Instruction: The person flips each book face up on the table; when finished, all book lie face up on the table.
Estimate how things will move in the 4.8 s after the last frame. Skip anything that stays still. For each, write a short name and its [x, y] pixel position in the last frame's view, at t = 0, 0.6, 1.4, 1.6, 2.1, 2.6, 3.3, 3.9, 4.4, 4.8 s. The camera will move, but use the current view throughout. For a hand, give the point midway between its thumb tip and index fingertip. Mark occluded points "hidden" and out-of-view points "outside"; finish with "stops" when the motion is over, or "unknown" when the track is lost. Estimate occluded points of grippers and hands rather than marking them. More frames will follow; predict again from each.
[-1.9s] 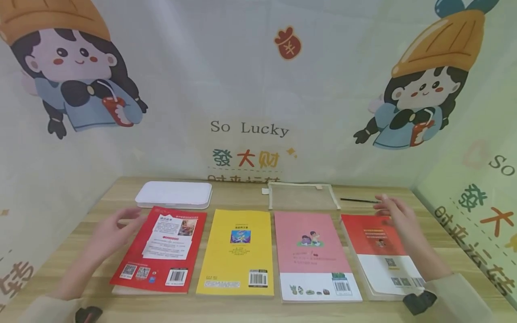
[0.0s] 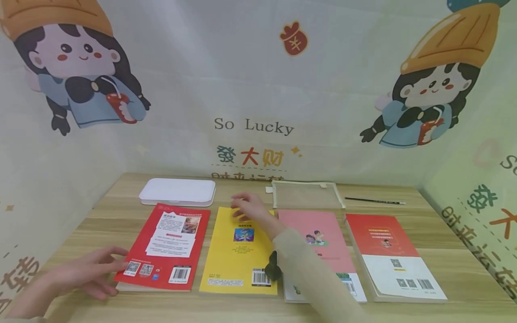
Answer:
red storybook with illustrated cover: [168, 244] [168, 244] [168, 244] [168, 244] [167, 246] [168, 247] [169, 233] [174, 223] [177, 221] [182, 217]
left hand: [131, 254] [131, 256] [130, 258] [130, 259] [131, 260] [132, 261] [130, 254] [133, 236] [135, 233] [138, 237]
right hand: [228, 196] [204, 206] [200, 206] [200, 206] [206, 200] [203, 203] [204, 190] [215, 185] [219, 181] [220, 176]

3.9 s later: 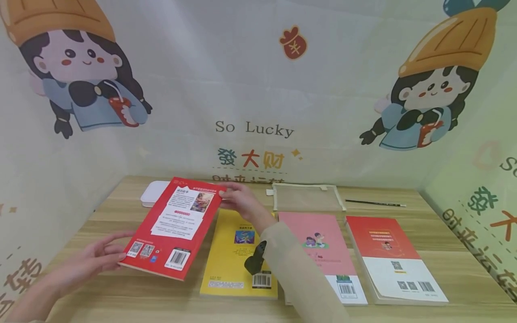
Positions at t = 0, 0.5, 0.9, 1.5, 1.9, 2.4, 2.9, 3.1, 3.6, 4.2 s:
red storybook with illustrated cover: [175, 225] [178, 223] [183, 219] [186, 217] [187, 217] [187, 216] [189, 213] [187, 215] [177, 205] [177, 212]
left hand: [135, 238] [136, 236] [139, 239] [143, 240] [148, 247] [146, 241] [143, 232] [140, 229] [130, 223] [128, 224]
right hand: [216, 187] [220, 184] [220, 178] [222, 174] [225, 171] [228, 172] [232, 178] [231, 181] [220, 193] [221, 201]

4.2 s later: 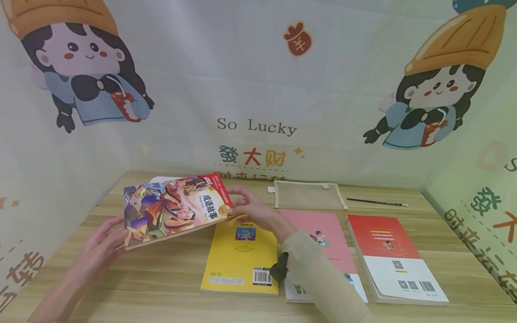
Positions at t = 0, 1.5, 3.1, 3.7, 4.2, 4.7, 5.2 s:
red storybook with illustrated cover: [179, 208] [176, 234] [146, 247] stops
left hand: [130, 220] [133, 240] [108, 254] [116, 237] [163, 229] [188, 239] [202, 252]
right hand: [223, 198] [218, 198] [184, 207] [188, 202] [204, 203] [223, 211] [248, 209]

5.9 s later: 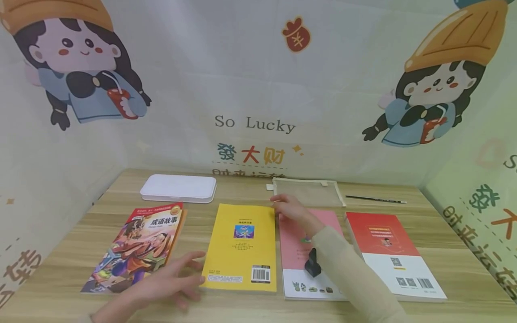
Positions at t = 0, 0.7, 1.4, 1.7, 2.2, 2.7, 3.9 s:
yellow book: [242, 245] [242, 245] [240, 242] [239, 241] [238, 235] [240, 227] [242, 222]
left hand: [203, 256] [203, 259] [203, 263] [203, 261] [203, 254] [203, 250] [201, 241]
right hand: [265, 199] [263, 200] [263, 195] [260, 197] [261, 190] [263, 181] [268, 180]

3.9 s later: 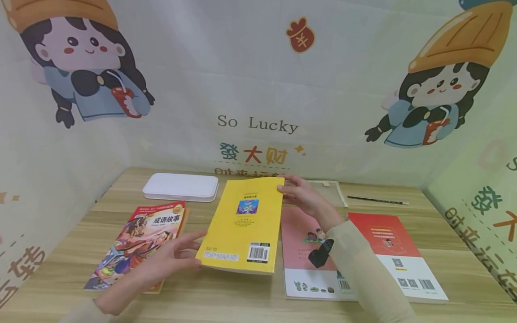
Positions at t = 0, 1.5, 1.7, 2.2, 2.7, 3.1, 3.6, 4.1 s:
yellow book: [244, 222] [246, 214] [246, 213] [245, 211] [245, 209] [244, 207] [242, 206] [237, 207]
left hand: [203, 240] [204, 238] [204, 239] [206, 242] [206, 239] [207, 239] [203, 234] [197, 225]
right hand: [271, 180] [274, 163] [273, 162] [272, 163] [273, 166] [273, 167] [276, 167] [275, 172]

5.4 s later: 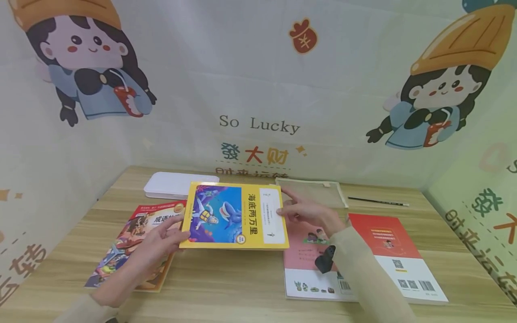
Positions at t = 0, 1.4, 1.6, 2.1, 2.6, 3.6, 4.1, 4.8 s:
yellow book: [236, 214] [237, 228] [236, 231] [235, 238] [233, 244] [231, 248] stops
left hand: [188, 218] [181, 217] [183, 223] [185, 239] [184, 250] [187, 252] stops
right hand: [270, 196] [263, 193] [261, 193] [251, 194] [243, 199] [247, 198] [260, 207] [265, 215]

